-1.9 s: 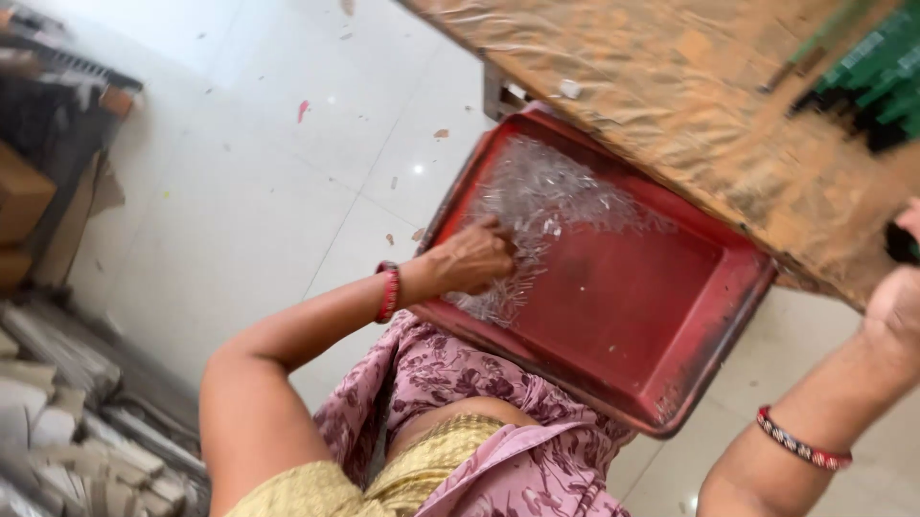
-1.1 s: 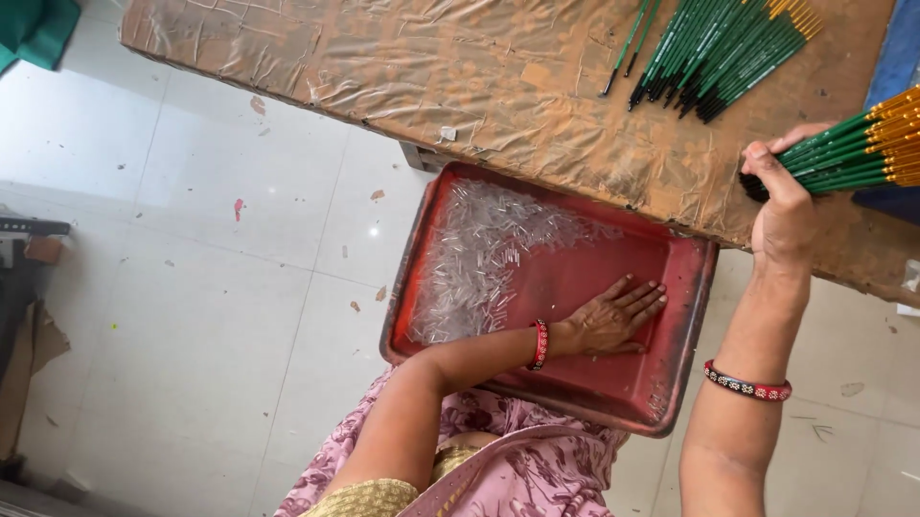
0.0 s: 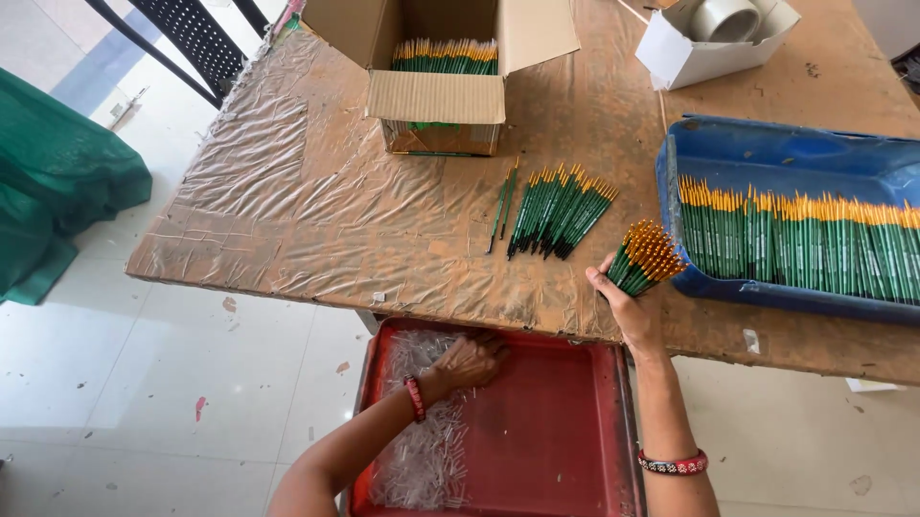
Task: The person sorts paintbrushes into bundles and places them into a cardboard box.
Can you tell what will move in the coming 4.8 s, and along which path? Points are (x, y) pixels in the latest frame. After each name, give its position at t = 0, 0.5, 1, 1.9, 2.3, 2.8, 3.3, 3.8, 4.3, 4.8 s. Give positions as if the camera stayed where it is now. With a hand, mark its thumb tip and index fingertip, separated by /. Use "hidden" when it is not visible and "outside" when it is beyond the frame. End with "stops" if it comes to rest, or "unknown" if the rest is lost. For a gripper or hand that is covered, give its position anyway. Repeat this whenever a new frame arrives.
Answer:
bundle of green paintbrushes: (641, 261) (639, 261) (657, 270) (534, 423) (545, 427) (542, 436) (552, 435) (553, 435) (553, 428) (552, 427)
pile of clear plastic caps: (424, 424) (431, 424) (424, 388) (415, 419) stops
left hand: (495, 368)/(500, 355) (438, 391)/(443, 379) (419, 440)/(427, 407) (561, 441)/(561, 422) (567, 433)/(555, 422) (551, 423)/(555, 418) (535, 412)/(534, 389) (528, 407)/(528, 401) (522, 397)/(524, 392) (526, 394)/(527, 390)
right hand: (590, 272)/(604, 272) (591, 271)/(603, 271) (603, 264)/(617, 266) (509, 488)/(505, 448) (508, 483)/(514, 462) (502, 481)/(515, 454) (510, 475)/(525, 450) (512, 472)/(527, 454) (512, 467)/(526, 449) (512, 468)/(529, 446)

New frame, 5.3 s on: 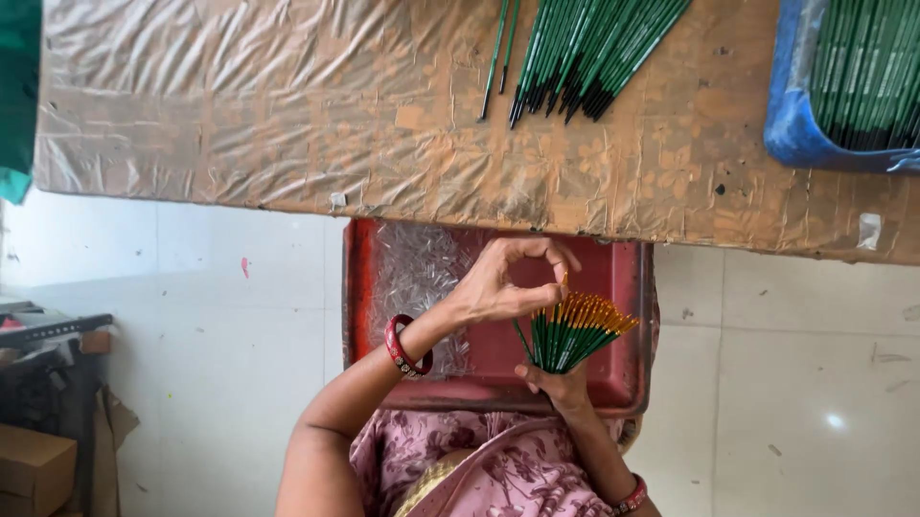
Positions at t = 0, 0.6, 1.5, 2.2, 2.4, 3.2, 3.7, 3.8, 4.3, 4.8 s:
bundle of green paintbrushes: (574, 333) (536, 270) (515, 329) (567, 359) (564, 358) (564, 354) stops
single green paintbrush: (559, 319) outside outside (516, 366) (520, 363) hidden hidden hidden hidden hidden
left hand: (557, 292)/(556, 283) outside outside (507, 338)/(510, 324) (530, 350)/(526, 317) (586, 359)/(572, 342) (576, 351)/(569, 349) (576, 353)/(569, 349) (559, 367)/(540, 313) (583, 369)/(568, 348)
right hand: (522, 364)/(540, 347) (531, 345)/(532, 329) (523, 364)/(517, 343) (530, 385)/(529, 376) (528, 390)/(527, 381) (519, 391)/(533, 352) (512, 391)/(528, 353) (510, 394)/(525, 357) (512, 390)/(524, 353) (517, 366)/(537, 339)

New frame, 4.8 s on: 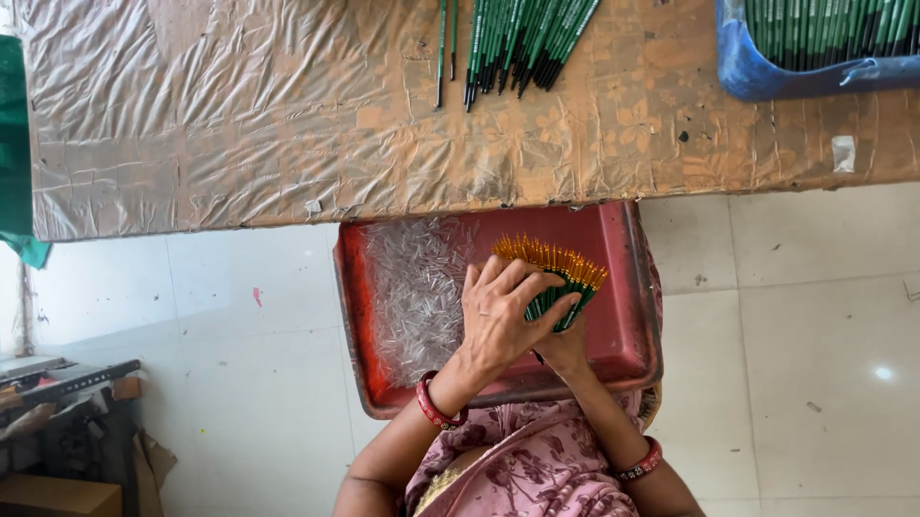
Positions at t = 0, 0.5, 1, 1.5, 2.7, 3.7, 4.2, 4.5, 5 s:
bundle of green paintbrushes: (555, 290) (549, 293) (527, 286) (535, 272) (560, 291) (570, 296) (589, 272) stops
single green paintbrush: hidden hidden (477, 104) outside hidden hidden hidden hidden hidden
left hand: (573, 299)/(555, 280) (550, 295)/(540, 287) (473, 45)/(463, 46) outside outside (494, 372)/(519, 366) outside (594, 487)/(617, 455) (494, 348)/(503, 318)
right hand: (521, 319)/(537, 290) (514, 325)/(527, 303) (494, 319)/(510, 315) (497, 310)/(513, 302) (521, 338)/(526, 311) (537, 335)/(541, 313) (541, 326)/(547, 296) stops

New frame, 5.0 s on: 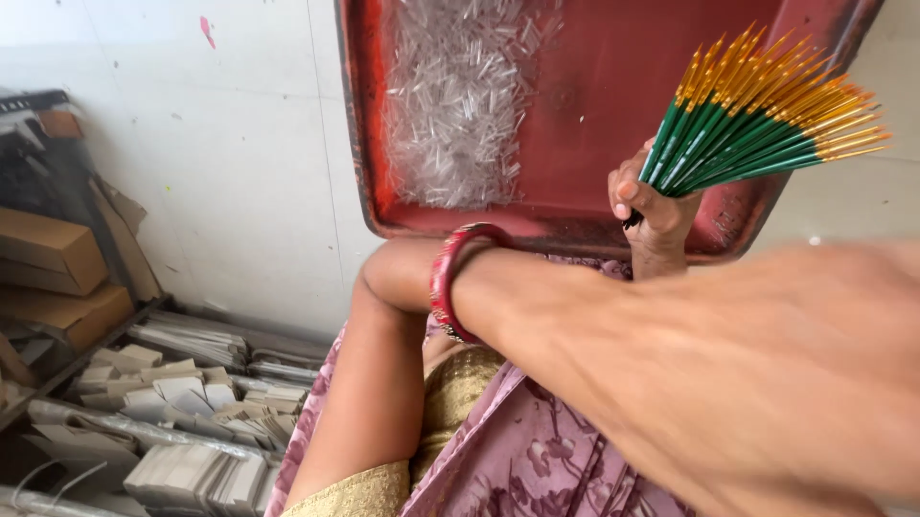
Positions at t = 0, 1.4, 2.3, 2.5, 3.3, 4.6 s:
bundle of green paintbrushes: (740, 129) (805, 164) (826, 156) (871, 166) (794, 173) (798, 178)
single green paintbrush: hidden (761, 133) (754, 118) (804, 111) (689, 130) (698, 155)
left hand: (707, 279)/(732, 222) outside outside (611, 19)/outside (696, 9)/outside (705, 15)/(740, 7)
right hand: (623, 185)/(653, 144) (706, 169)/(711, 159) (731, 150)/(727, 148) (765, 151)/(765, 166) (675, 169)/(693, 151) (675, 173)/(714, 165)

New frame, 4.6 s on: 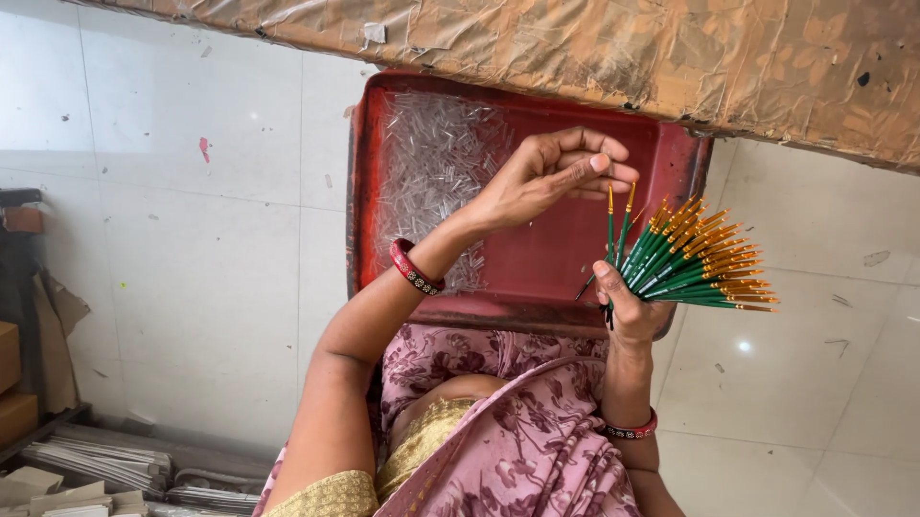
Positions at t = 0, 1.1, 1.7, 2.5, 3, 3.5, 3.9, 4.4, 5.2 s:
bundle of green paintbrushes: (684, 266) (678, 254) (646, 251) (616, 237) (668, 232) (693, 236) (668, 251) (667, 252) (686, 253)
single green paintbrush: hidden (607, 244) (584, 208) hidden hidden hidden hidden hidden hidden
single green paintbrush: hidden hidden hidden hidden hidden (647, 217) (606, 234) (608, 232) hidden
left hand: (600, 159)/(621, 156) (594, 161)/(615, 153) (585, 145)/(577, 149) (505, 159)/(504, 145) (534, 162)/(534, 166) (533, 164)/(536, 152) (596, 171)/(614, 174) (603, 179)/(622, 186) (610, 188)/(622, 179)
right hand: (601, 263)/(627, 257) (600, 266)/(616, 244) (599, 241)/(609, 239) (592, 258)/(596, 247) (610, 236)/(610, 240) (634, 237)/(639, 232) (597, 252)/(606, 240) (597, 253)/(609, 241) (616, 253)/(630, 245)

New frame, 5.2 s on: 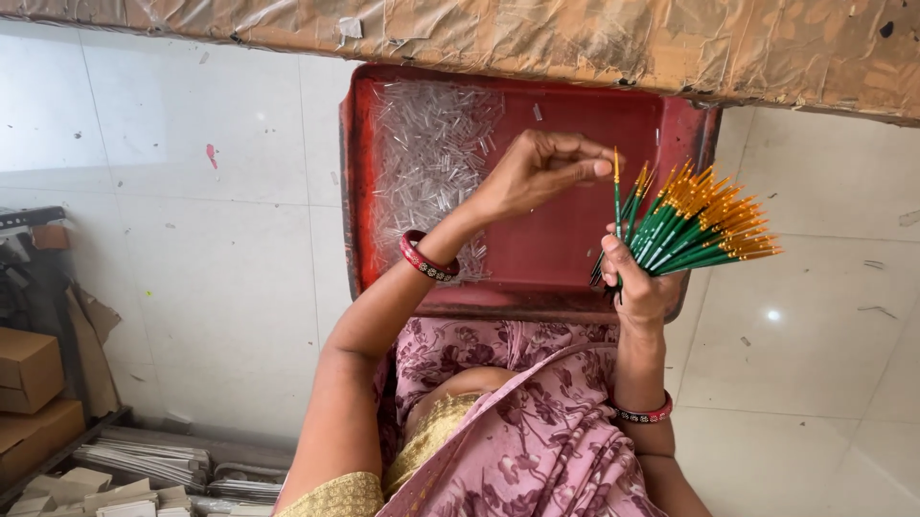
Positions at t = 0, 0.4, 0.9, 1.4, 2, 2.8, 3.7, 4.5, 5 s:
bundle of green paintbrushes: (686, 234) (683, 246) (679, 223) (680, 235) (624, 241) (628, 223) (666, 250) (651, 225) (646, 219)
single green paintbrush: (618, 211) (611, 220) (580, 217) hidden hidden hidden hidden hidden hidden
single green paintbrush: hidden hidden hidden (611, 225) (570, 212) hidden hidden hidden hidden
left hand: (601, 171)/(613, 161) (597, 146)/(622, 144) (580, 172)/(579, 148) (596, 153)/(619, 147) (577, 155)/(566, 160) (520, 118)/(522, 120) (581, 148)/(602, 143) (527, 154)/(533, 152) (485, 135)/(489, 138)
right hand: (612, 238)/(627, 228) (605, 250)/(622, 238) (626, 215)/(639, 218) (600, 245)/(616, 229) (587, 237)/(595, 241) (577, 244)/(579, 248) (593, 244)/(602, 236) (590, 224)/(601, 225) (585, 223)/(594, 226)

